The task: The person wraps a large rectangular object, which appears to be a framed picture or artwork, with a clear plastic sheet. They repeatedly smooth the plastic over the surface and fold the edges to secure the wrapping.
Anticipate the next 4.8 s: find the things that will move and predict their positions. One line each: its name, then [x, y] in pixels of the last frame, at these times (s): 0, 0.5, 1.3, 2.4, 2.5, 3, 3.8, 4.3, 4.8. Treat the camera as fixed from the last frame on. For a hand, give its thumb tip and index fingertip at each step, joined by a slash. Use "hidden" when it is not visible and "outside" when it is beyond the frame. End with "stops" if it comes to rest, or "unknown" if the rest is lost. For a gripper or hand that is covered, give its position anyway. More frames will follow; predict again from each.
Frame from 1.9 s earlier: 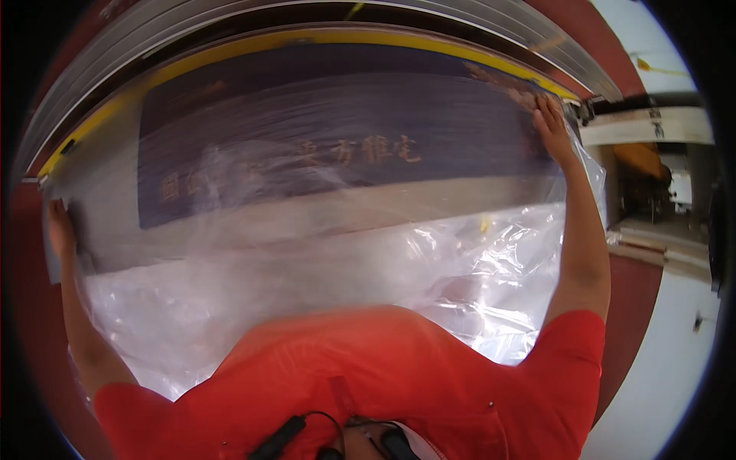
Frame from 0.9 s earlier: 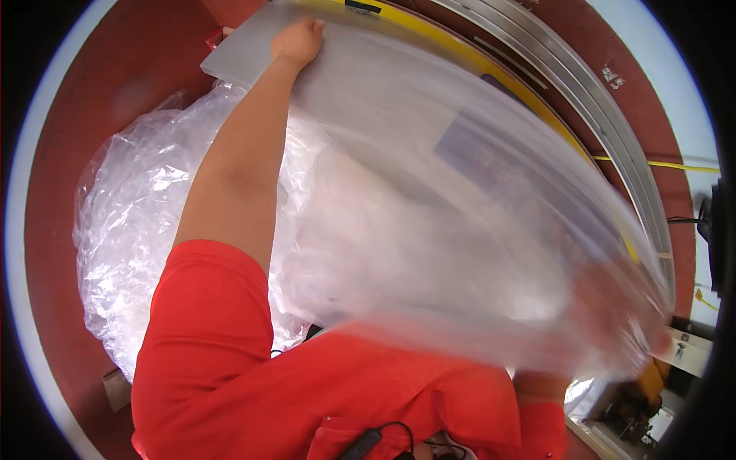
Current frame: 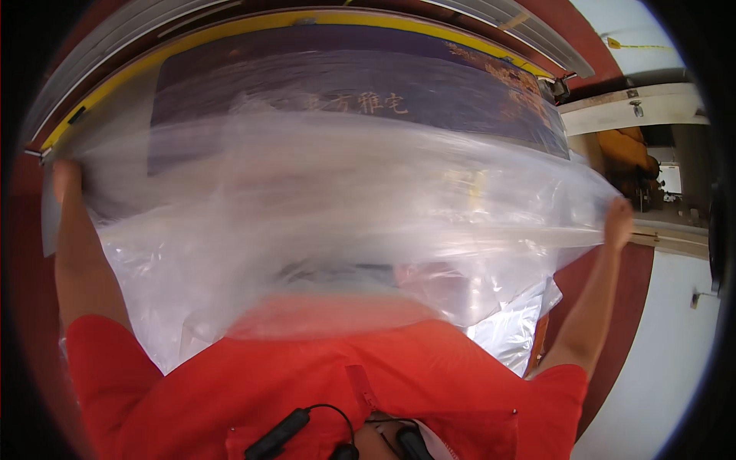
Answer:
clear plastic sheet: [339, 195] [320, 201] [309, 193] [302, 152] [302, 154] [298, 145] [351, 166] [298, 231] [345, 150]
left hand: [67, 155]/[62, 159] [62, 167]/[57, 171] [30, 227]/[39, 216] [67, 127]/[65, 134] [61, 133]/[60, 140] [51, 126]/[55, 129] [386, 48]/[374, 51] [51, 286]/[56, 277] [67, 128]/[64, 134]
right hand: [614, 199]/[613, 202] [509, 131]/[527, 115] [483, 88]/[489, 87] [500, 49]/[498, 59] [504, 51]/[500, 57] [476, 37]/[476, 44] [397, 54]/[398, 55] [410, 200]/[407, 193] [637, 122]/[653, 106]

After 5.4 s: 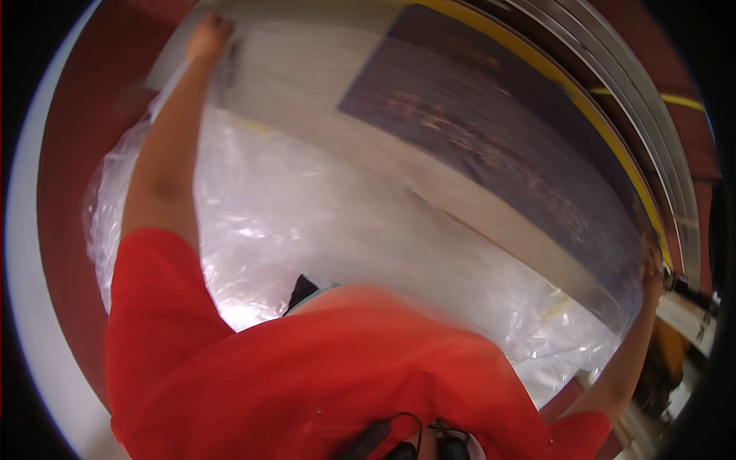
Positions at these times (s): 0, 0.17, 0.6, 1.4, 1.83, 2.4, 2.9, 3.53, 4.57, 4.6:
clear plastic sheet: [385, 190] [374, 183] [355, 152] [451, 238] [478, 267] [467, 229] [457, 239] [477, 218] [469, 167] [472, 170]
left hand: [227, 20]/[219, 21] [217, 23]/[211, 25] [225, 21]/[219, 23] [212, 22]/[207, 19] [213, 22]/[208, 21] [207, 28]/[202, 31] [188, 48]/[185, 53] [146, 42]/[149, 39] outside outside
right hand: [647, 255]/[655, 247] [591, 192]/[594, 162] [268, 211]/[287, 169] [628, 377]/[636, 374] [637, 382]/[635, 376] [616, 279]/[639, 269] [593, 282]/[614, 271] [650, 274]/[644, 273] [655, 209]/[648, 210] [654, 210]/[647, 212]

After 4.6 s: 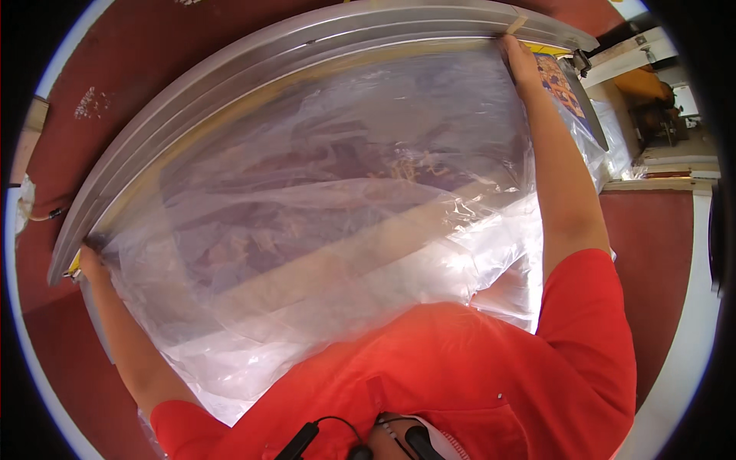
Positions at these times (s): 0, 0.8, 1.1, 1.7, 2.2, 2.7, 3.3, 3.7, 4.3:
clear plastic sheet: [328, 207] [353, 239] [408, 247] [431, 278] [392, 238] [272, 299] [258, 274] [255, 347] [359, 258]
left hand: [85, 239]/[90, 238] [252, 108]/[251, 115] [293, 157]/[286, 164] [99, 326]/[96, 332] [98, 298]/[96, 302] [102, 298]/[100, 301] [99, 285]/[100, 289] [104, 278]/[103, 281] [98, 283]/[96, 287]
right hand: [506, 36]/[503, 43] [395, 90]/[398, 95] [409, 160]/[407, 153] [656, 190]/[652, 176] [563, 120]/[567, 97] [501, 94]/[493, 66] [228, 385]/[214, 367] unknown

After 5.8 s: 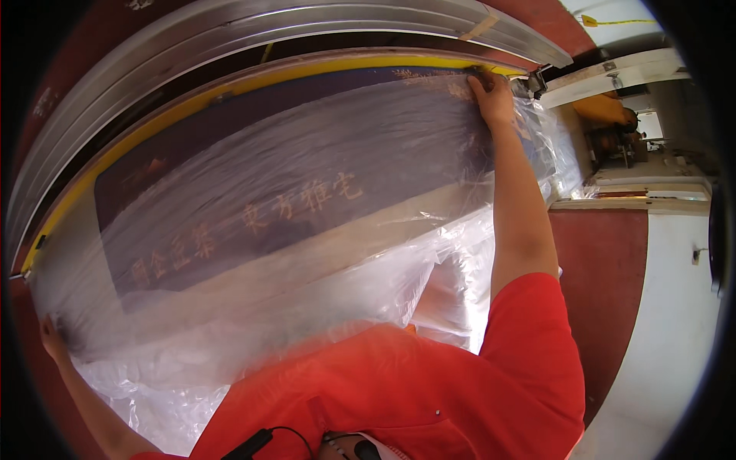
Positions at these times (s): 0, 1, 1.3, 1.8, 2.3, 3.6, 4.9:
clear plastic sheet: [299, 236] [267, 206] [272, 205] [264, 208] [268, 264] [299, 265] [243, 275]
left hand: [46, 320]/[46, 321] [32, 255]/[28, 261] [30, 269]/[28, 271] unknown
right hand: [470, 77]/[479, 77] [482, 56]/[483, 66] [494, 60]/[490, 67] [489, 39]/[484, 45] [316, 255]/[313, 185] [276, 247]/[271, 224] [498, 109]/[494, 91]

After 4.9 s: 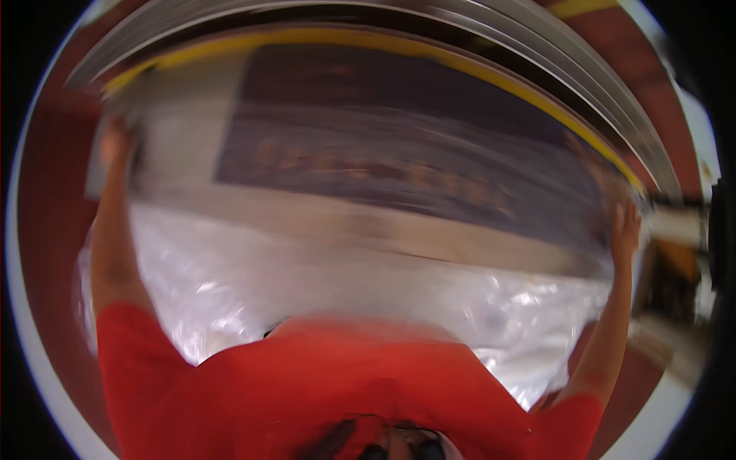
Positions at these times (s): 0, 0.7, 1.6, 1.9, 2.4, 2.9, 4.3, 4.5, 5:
clear plastic sheet: [357, 219] [276, 210] [358, 271] [382, 277] [387, 241] [371, 225] [370, 182] [368, 189] [373, 185]
left hand: [119, 134]/[114, 125] [135, 101]/[139, 104] [134, 99]/[131, 98] [133, 101]/[128, 99] [128, 115]/[125, 117] [117, 129]/[115, 130] [151, 56]/[150, 68] [142, 65]/[140, 77] [131, 65]/[137, 64]
right hand: [612, 213]/[616, 195] [140, 255]/[144, 227] [632, 338]/[629, 326] [654, 339]/[653, 336] [595, 273]/[607, 256] [548, 188]/[574, 165] [605, 143]/[602, 157] [615, 152]/[608, 158] [598, 137]/[592, 145]

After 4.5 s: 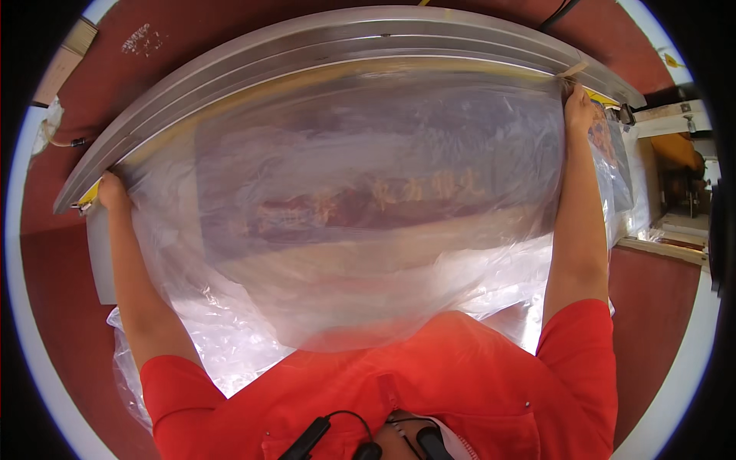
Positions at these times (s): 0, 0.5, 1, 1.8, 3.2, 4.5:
clear plastic sheet: [351, 213] [353, 208] [385, 233] [350, 248] [367, 226] [327, 235]
left hand: [109, 165]/[111, 176] [98, 170]/[104, 167] [265, 85]/[258, 90] [133, 181]/[129, 185] [143, 179]/[138, 178] [116, 169]/[121, 170]
right hand: [577, 83]/[573, 90] [554, 77]/[551, 86] [477, 111]/[482, 119] [523, 179]/[541, 149] [536, 152]/[552, 114] [515, 77]/[519, 85]

